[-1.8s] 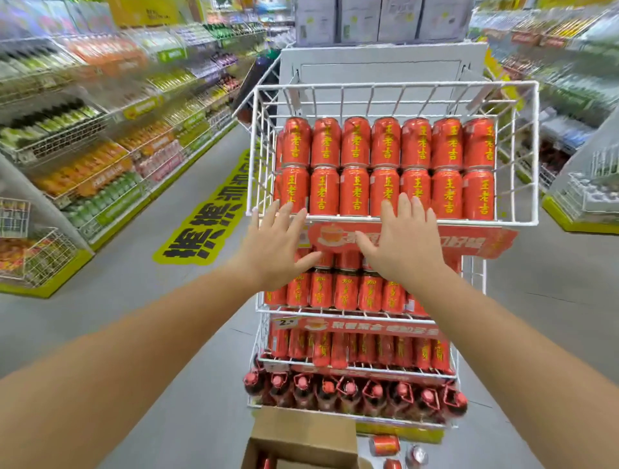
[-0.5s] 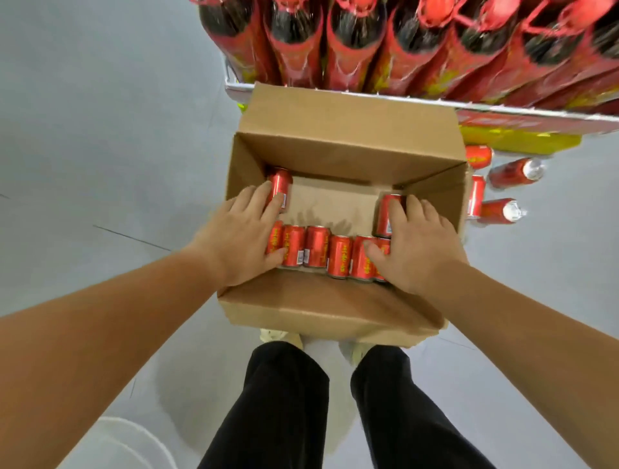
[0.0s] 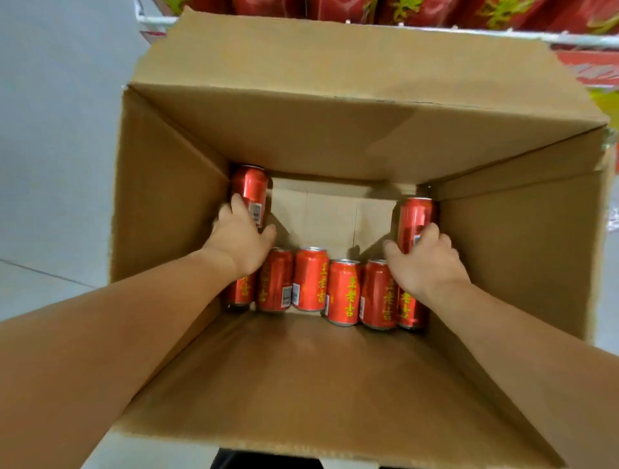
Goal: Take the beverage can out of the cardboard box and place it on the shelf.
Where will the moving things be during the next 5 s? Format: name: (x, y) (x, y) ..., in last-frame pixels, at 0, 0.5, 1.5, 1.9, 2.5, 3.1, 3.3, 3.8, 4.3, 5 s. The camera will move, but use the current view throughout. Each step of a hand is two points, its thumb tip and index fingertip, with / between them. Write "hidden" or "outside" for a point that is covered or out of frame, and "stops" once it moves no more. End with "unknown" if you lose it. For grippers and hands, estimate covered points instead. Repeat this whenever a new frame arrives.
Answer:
red beverage can: (250, 194) (268, 195) (179, 97) hidden hidden hidden hidden hidden hidden hidden
left hand: (272, 223)/(239, 193) (286, 215)/(253, 200) (293, 233)/(203, 137) unknown
right hand: (388, 239)/(425, 226) (383, 229)/(418, 222) (548, 184)/outside unknown

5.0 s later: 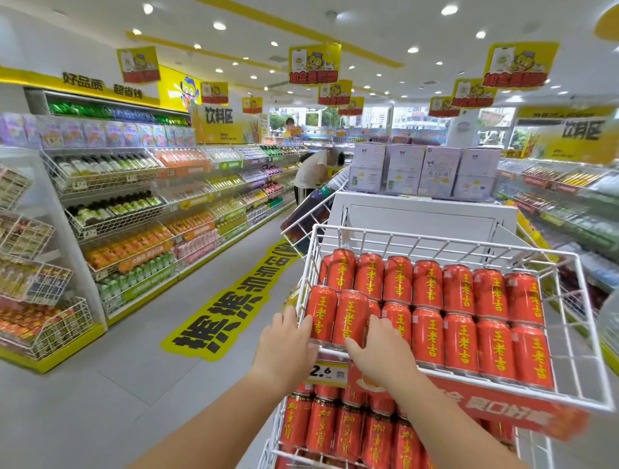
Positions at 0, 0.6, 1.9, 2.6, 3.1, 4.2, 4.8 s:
left hand: (318, 340)/(307, 319) (292, 435)/(288, 359) outside outside outside outside outside
right hand: (346, 336)/(365, 331) (314, 423)/(353, 367) outside outside outside outside outside

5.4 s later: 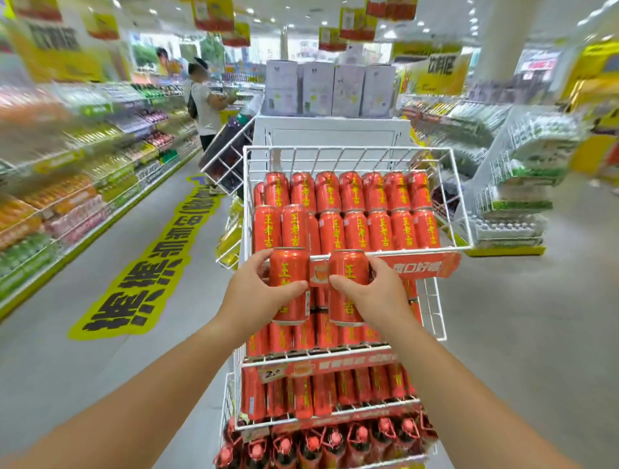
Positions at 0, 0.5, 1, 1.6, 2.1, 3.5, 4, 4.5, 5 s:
red beverage can: (289, 284) (322, 209) (329, 225) stops
red beverage can: (348, 286) (367, 212) (359, 219) (352, 224) stops
left hand: (308, 283)/(282, 250) (338, 206)/(319, 191) (346, 218)/(322, 199) (342, 235)/(319, 194) (345, 239)/(319, 194) outside/(244, 417) outside outside outside
right hand: (329, 276)/(343, 262) (354, 207)/(365, 200) (349, 210)/(358, 199) (348, 215)/(358, 202) (349, 216)/(365, 194) (298, 453)/(310, 408) outside outside outside

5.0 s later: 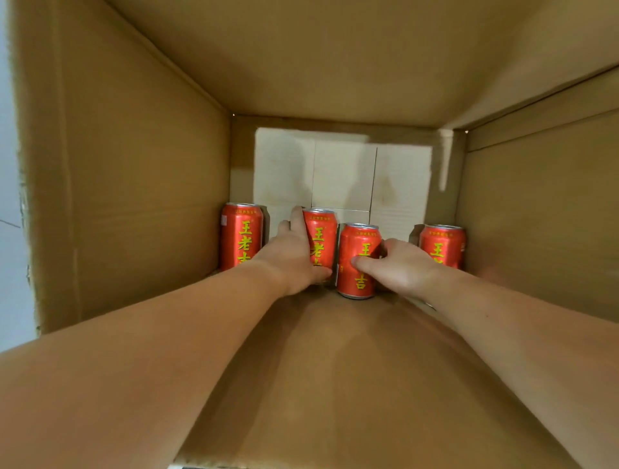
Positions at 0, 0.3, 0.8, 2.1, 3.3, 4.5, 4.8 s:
red beverage can: (319, 242) (316, 243) (295, 223) hidden hidden hidden hidden
red beverage can: (358, 260) (357, 253) (427, 245) hidden hidden hidden hidden
left hand: (331, 274)/(303, 206) (326, 269)/(302, 233) (316, 277)/(274, 204) unknown
right hand: (352, 259)/(366, 254) (347, 251)/(364, 252) (401, 244)/(427, 216) unknown

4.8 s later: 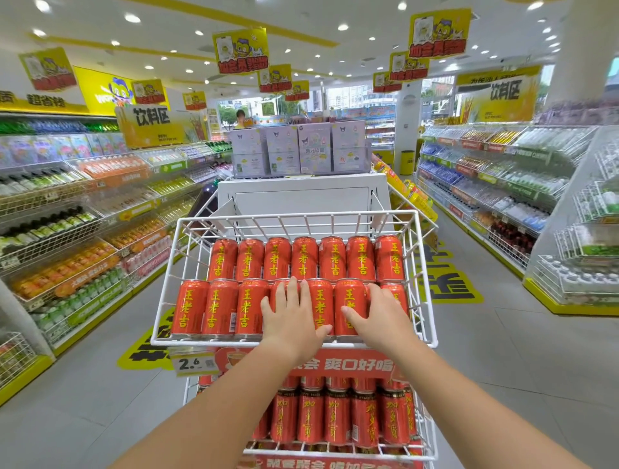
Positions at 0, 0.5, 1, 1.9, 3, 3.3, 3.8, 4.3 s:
left hand: (331, 320)/(301, 277) (267, 370)/(257, 306) outside/(180, 440) outside outside outside outside outside
right hand: (342, 305)/(363, 286) (284, 341)/(320, 300) outside/(240, 429) outside outside outside outside outside

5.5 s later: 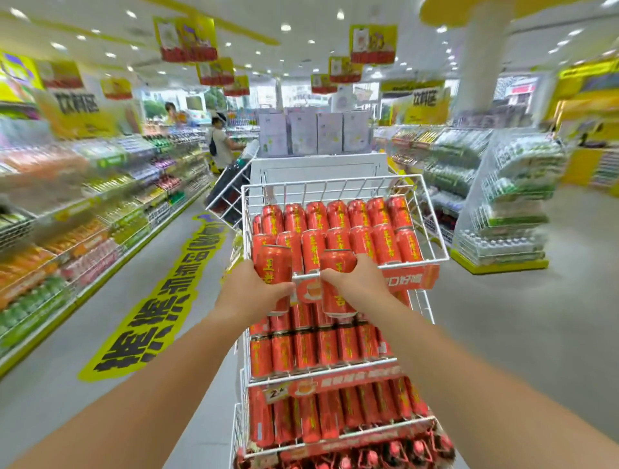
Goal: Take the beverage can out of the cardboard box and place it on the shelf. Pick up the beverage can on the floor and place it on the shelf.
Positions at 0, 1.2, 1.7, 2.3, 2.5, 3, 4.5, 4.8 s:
red beverage can: (275, 278) (269, 206) (267, 207) (264, 213) (264, 213) (264, 213) hidden hidden
red beverage can: (339, 282) (294, 211) (290, 212) (286, 214) (286, 213) (286, 213) hidden hidden
left hand: (296, 284)/(275, 284) (279, 207)/(263, 203) (279, 211)/(263, 204) (274, 226)/(254, 202) (281, 233)/(253, 209) (308, 257)/(278, 231) outside outside
right hand: (322, 271)/(339, 264) (282, 198)/(299, 201) (280, 200)/(292, 206) (286, 212)/(294, 205) (291, 219)/(298, 198) (318, 242)/(317, 216) outside outside

